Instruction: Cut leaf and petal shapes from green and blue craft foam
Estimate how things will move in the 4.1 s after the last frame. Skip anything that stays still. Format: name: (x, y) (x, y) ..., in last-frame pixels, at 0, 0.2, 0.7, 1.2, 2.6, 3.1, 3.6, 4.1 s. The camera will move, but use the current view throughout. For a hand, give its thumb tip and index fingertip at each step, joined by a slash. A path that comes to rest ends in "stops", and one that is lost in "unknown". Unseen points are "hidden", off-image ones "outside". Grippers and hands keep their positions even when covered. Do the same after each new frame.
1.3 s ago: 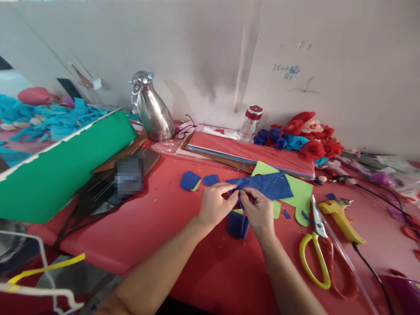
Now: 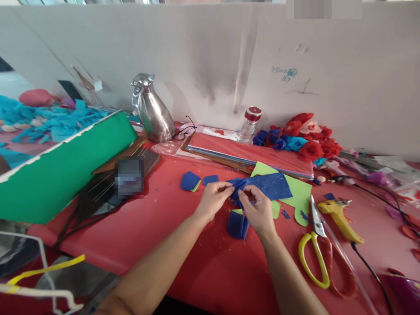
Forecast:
blue petal cutout bunch: (238, 191) (238, 190) (237, 184) (214, 185) (216, 189) (206, 183) stops
folded blue foam piece: (238, 225) (238, 225) (238, 225) (238, 225) (238, 205) (242, 198) (235, 188) (238, 191)
left hand: (237, 188)/(237, 191) (231, 183)/(229, 186) (241, 189)/(237, 189) (207, 178)/(210, 178) (216, 188)/(217, 178) (246, 197)/(242, 190) (234, 187)/(229, 181) (229, 183)/(233, 179)
right hand: (240, 192)/(241, 196) (248, 189)/(249, 194) (240, 192)/(235, 191) (243, 191)/(239, 188) (241, 199)/(244, 203) (248, 184)/(245, 187) (305, 235)/(305, 229) unknown

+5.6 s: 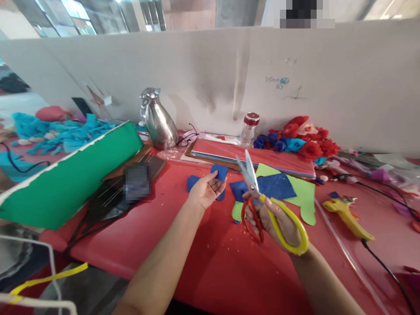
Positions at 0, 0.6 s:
scissors with yellow and red handles: (262, 208) (254, 217)
right hand: (262, 197)/(247, 198) (254, 206)/(239, 213)

